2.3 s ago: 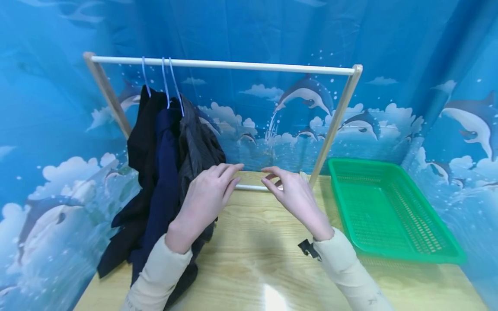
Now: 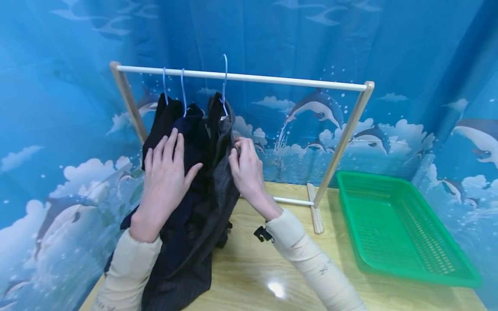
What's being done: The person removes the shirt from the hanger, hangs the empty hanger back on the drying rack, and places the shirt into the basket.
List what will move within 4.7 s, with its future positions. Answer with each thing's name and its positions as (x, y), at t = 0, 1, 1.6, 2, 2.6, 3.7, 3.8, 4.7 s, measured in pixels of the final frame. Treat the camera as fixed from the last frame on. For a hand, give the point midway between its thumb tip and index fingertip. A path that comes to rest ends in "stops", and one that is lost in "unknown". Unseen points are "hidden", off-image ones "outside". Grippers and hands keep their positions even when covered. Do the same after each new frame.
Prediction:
dark gray pinstriped shirt: (219, 186) (242, 189) (251, 193) (257, 196) (268, 208) (278, 234) (278, 236) (288, 245)
light blue wire hanger: (226, 115) (251, 130) (261, 134) (271, 134) (287, 140) (299, 177) (300, 181) (300, 198)
right hand: (233, 148) (271, 154) (288, 156) (299, 158) (325, 162) (345, 189) (345, 191) (346, 206)

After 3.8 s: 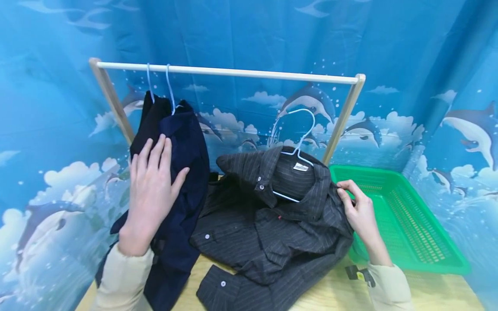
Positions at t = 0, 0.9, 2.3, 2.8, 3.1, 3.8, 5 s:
dark gray pinstriped shirt: (272, 233) (282, 242) (280, 233) (281, 233) (281, 233) (286, 233) (279, 235)
light blue wire hanger: (293, 177) (293, 194) (279, 181) (283, 183) (286, 182) (292, 182) (285, 188)
left hand: (177, 154) (235, 173) (220, 181) (222, 180) (225, 181) stops
right hand: (338, 186) (339, 201) (340, 185) (339, 189) (343, 186) (348, 185) (338, 189)

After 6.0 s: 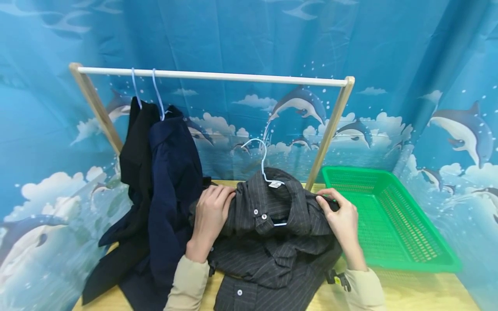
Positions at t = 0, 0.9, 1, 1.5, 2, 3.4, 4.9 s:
light blue wire hanger: (265, 201) (247, 194) (246, 195) (246, 190) (248, 193) (249, 197) (251, 197)
left hand: (235, 193) (221, 188) (220, 188) (223, 187) (226, 189) (226, 189) (230, 192)
right hand: (318, 195) (331, 192) (333, 192) (312, 194) (312, 197) (329, 192) (311, 196)

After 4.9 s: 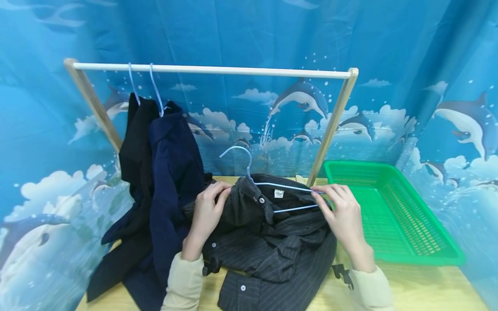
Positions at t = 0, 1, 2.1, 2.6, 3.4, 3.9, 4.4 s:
light blue wire hanger: (253, 194) (276, 196) (351, 175) (334, 169) (307, 132) (297, 137) (296, 138)
left hand: (232, 189) (231, 185) (217, 182) (227, 186) stops
right hand: (313, 192) (320, 190) (402, 185) (381, 181) (351, 143) (336, 150) (340, 151)

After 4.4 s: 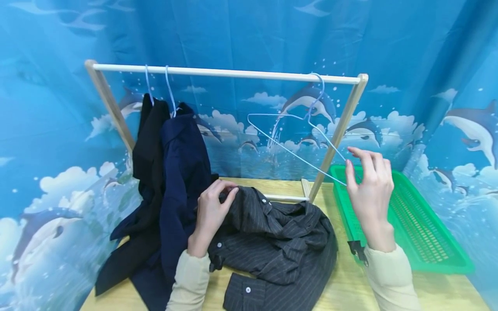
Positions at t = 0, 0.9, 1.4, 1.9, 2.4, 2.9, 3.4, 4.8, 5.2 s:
dark gray pinstriped shirt: (274, 244) (268, 246) (271, 246) (277, 247) (278, 250) (275, 251) (274, 251) (281, 256) (285, 255)
left hand: (237, 188) (268, 206) (269, 205) (260, 208) (272, 252) (229, 211) (223, 224) (278, 248) (277, 243)
right hand: (348, 155) (267, 209) (286, 206) (318, 211) (305, 244) (305, 252) (304, 255) (279, 270) (283, 308)

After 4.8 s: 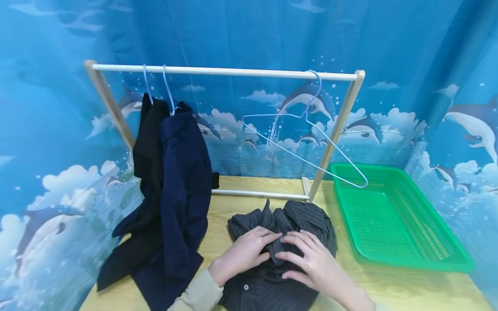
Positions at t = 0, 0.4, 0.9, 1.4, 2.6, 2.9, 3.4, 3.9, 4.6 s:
dark gray pinstriped shirt: (279, 253) (283, 253) (278, 240) (281, 232) (279, 240) (283, 232) (311, 208) (368, 203) (388, 222)
left hand: (276, 245) (276, 240) (275, 235) (277, 221) (277, 234) (282, 227) (306, 212) (363, 207) (385, 229)
right hand: (277, 267) (281, 305) (281, 243) (284, 223) (283, 239) (288, 229) (315, 212) (372, 208) (406, 225)

